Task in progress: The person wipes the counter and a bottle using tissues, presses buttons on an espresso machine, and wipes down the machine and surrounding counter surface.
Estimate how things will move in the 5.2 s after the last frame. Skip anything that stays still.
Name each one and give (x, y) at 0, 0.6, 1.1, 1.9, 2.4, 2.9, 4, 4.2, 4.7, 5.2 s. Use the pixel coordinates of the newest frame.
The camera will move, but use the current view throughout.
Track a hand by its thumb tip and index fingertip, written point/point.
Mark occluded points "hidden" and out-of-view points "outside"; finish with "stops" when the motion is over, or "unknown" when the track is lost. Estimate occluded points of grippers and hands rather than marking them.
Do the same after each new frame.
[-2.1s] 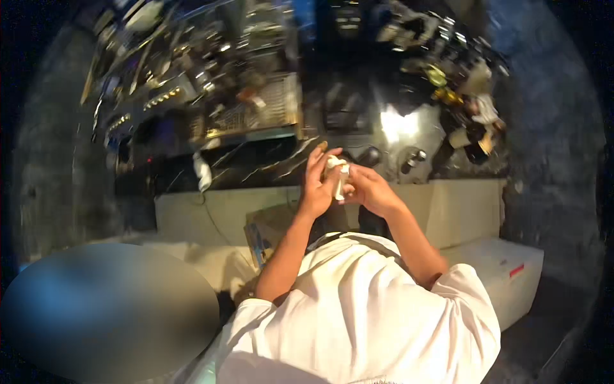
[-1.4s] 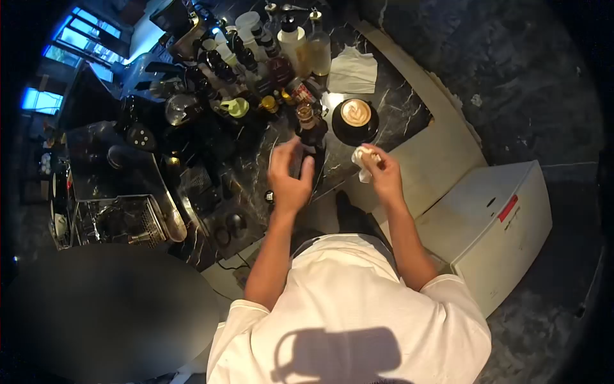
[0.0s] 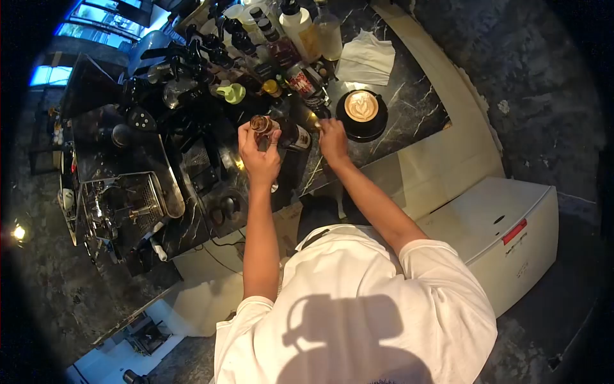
small crumpled white tissue: hidden (327, 164) (339, 160) (330, 162) (324, 164) hidden hidden hidden hidden hidden
dark glass syrup bottle with white label: (286, 132) (285, 131) (266, 135) (250, 143) (264, 146) (282, 143) (270, 135) (265, 134) (267, 152) (254, 155)
large white paper napkin: (366, 60) (366, 60) (366, 60) (366, 60) (366, 60) (365, 56) (306, 132) (279, 121) (301, 151) (298, 170)
left hand: (277, 133)/(270, 122) (281, 122)/(272, 116) (254, 122)/(252, 115) (241, 117)/(239, 104) (254, 124)/(248, 105) (277, 129)/(272, 112) (272, 115)/(266, 97) (271, 117)/(255, 91) (265, 131)/(253, 96) (247, 133)/(235, 98)
right hand: (324, 132)/(322, 125) (332, 165)/(328, 162) (342, 155)/(341, 151) (295, 138)/(285, 135) (332, 156)/(323, 152) (387, 67)/(389, 59) (319, 136)/(312, 124) (293, 128)/(282, 116) (294, 124)/(281, 120) (294, 142)/(279, 142)

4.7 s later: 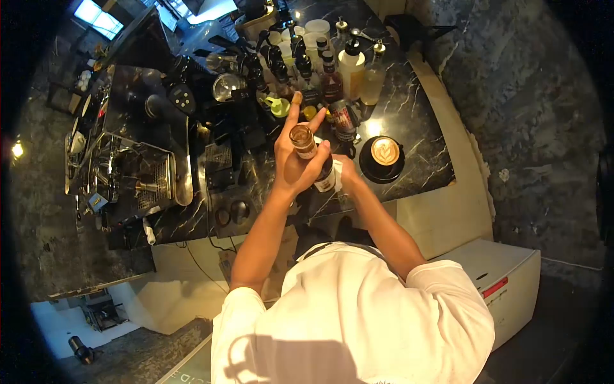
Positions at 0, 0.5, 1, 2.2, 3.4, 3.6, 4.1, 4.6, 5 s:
dark glass syrup bottle with white label: (318, 165) (308, 163) (304, 157) (300, 141) stops
large white paper napkin: (337, 175) (324, 191) (343, 186) (333, 170) (309, 188) (325, 194) (427, 174) (414, 121) (418, 136)
left hand: (323, 147)/(322, 115) (310, 143)/(310, 112) (304, 145)/(304, 118) (309, 129)/(299, 112) (271, 203)/(259, 182) (283, 191)/(269, 171) (290, 173)/(270, 161) (304, 179)/(277, 169) (312, 177)/(284, 168)
right hand: (333, 151)/(322, 144) (324, 167)/(311, 163) (352, 187)/(347, 179) (333, 180)/(338, 168) (312, 204)/(310, 189) (327, 207)/(324, 193) (418, 188)/(421, 173) (412, 125)/(407, 112) (415, 151)/(405, 142)

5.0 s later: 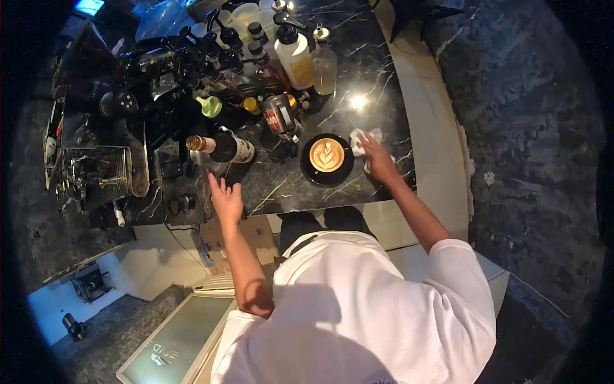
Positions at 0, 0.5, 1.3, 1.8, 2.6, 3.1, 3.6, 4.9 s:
dark glass syrup bottle with white label: (226, 148) (226, 149) (241, 123) (248, 118) (249, 124) stops
large white paper napkin: (366, 145) (332, 194) (264, 172) (257, 179) (253, 163) (183, 218) (121, 247) (73, 219)
left hand: (236, 186)/(212, 174) (244, 165)/(220, 159) (249, 136)/(224, 119) (252, 136)/(229, 116) (203, 218)/(216, 217) (169, 247)/(156, 232) (122, 252)/(117, 244) (76, 215)/(63, 210)
right hand: (369, 155)/(357, 144) (337, 207)/(326, 196) (259, 186)/(249, 173) (259, 192)/(246, 178) (252, 175)/(248, 166) (182, 213)/(181, 206) (115, 238)/(114, 231) (95, 193)/(97, 189)

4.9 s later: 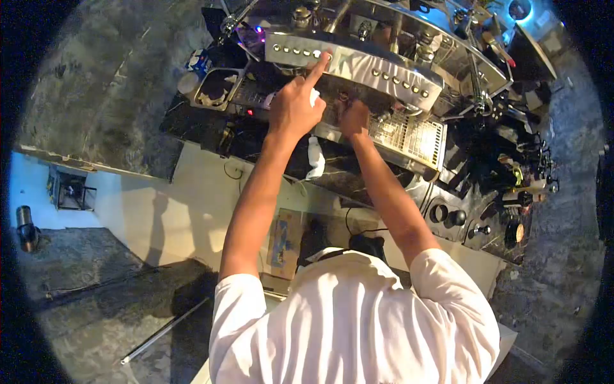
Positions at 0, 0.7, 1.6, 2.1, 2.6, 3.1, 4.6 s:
large white paper napkin: (314, 97) (318, 100) (319, 102) (318, 103) (319, 102) (317, 113) (409, 120)
left hand: (315, 98)/(327, 57) (319, 102)/(329, 59) (320, 105)/(329, 61) (320, 106)/(330, 61) (319, 107)/(330, 62) (320, 115)/(330, 75) (408, 129)/(405, 119)
right hand: (340, 106)/(344, 103) (391, 201)/(389, 199) (354, 138)/(353, 127) (362, 167)/(359, 157) (383, 176)/(380, 166) (390, 164)/(389, 155) (465, 218)/(465, 223)

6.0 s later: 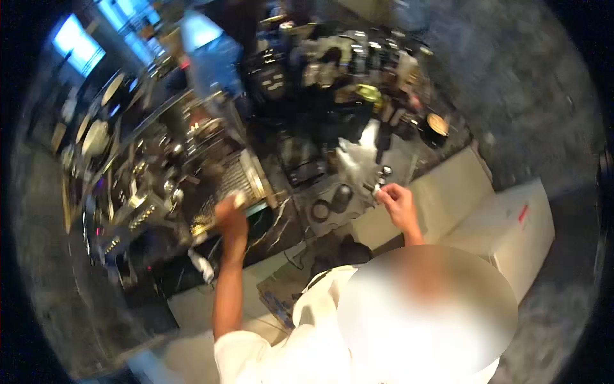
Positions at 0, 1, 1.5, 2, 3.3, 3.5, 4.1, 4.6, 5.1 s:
large white paper napkin: (238, 200) (341, 178) (349, 167) (345, 181) (356, 164) (356, 162) (360, 158) (427, 150) (423, 164)
small metallic bottle cap: (378, 191) (411, 71) (406, 73) (409, 73) (403, 77) stops
left hand: (236, 207)/(235, 198) (349, 181)/(329, 177) (356, 171)/(337, 166) (351, 182)/(333, 178) (361, 169)/(346, 158) (362, 167)/(346, 156) (369, 164)/(354, 152) (426, 157)/(425, 147) (412, 112)/(400, 97)
right hand: (379, 194)/(380, 195) (424, 67)/(424, 68) (421, 67)/(421, 67) (423, 70)/(423, 69) (417, 72)/(417, 72) (416, 73)/(416, 73) (417, 75)/(415, 71) (430, 152)/(422, 149) (428, 162)/(425, 159)

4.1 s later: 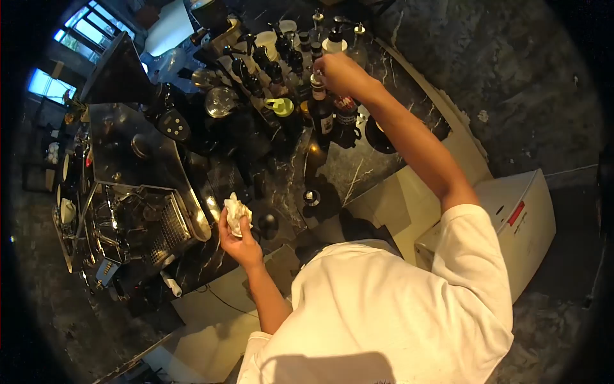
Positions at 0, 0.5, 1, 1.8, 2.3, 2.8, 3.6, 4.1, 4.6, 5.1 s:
large white paper napkin: (236, 214) (355, 170) (365, 178) (354, 141) (285, 169) (276, 173) (260, 180) (217, 182) (232, 167) (228, 172)
left hand: (247, 219)/(230, 208) (354, 179)/(352, 167) (331, 124)/(310, 109) (312, 186)/(304, 173) (250, 252)/(244, 245) (243, 211)/(220, 202) (247, 196)/(215, 199) (250, 192)/(216, 190) stops
right hand: (323, 77)/(321, 71) (356, 175)/(351, 168) (369, 176)/(368, 171) (352, 149)/(359, 136) (295, 174)/(295, 170) (322, 171)/(327, 165) (267, 184)/(268, 173) (223, 181)/(220, 180) (234, 174)/(234, 167) (226, 174)/(233, 168)

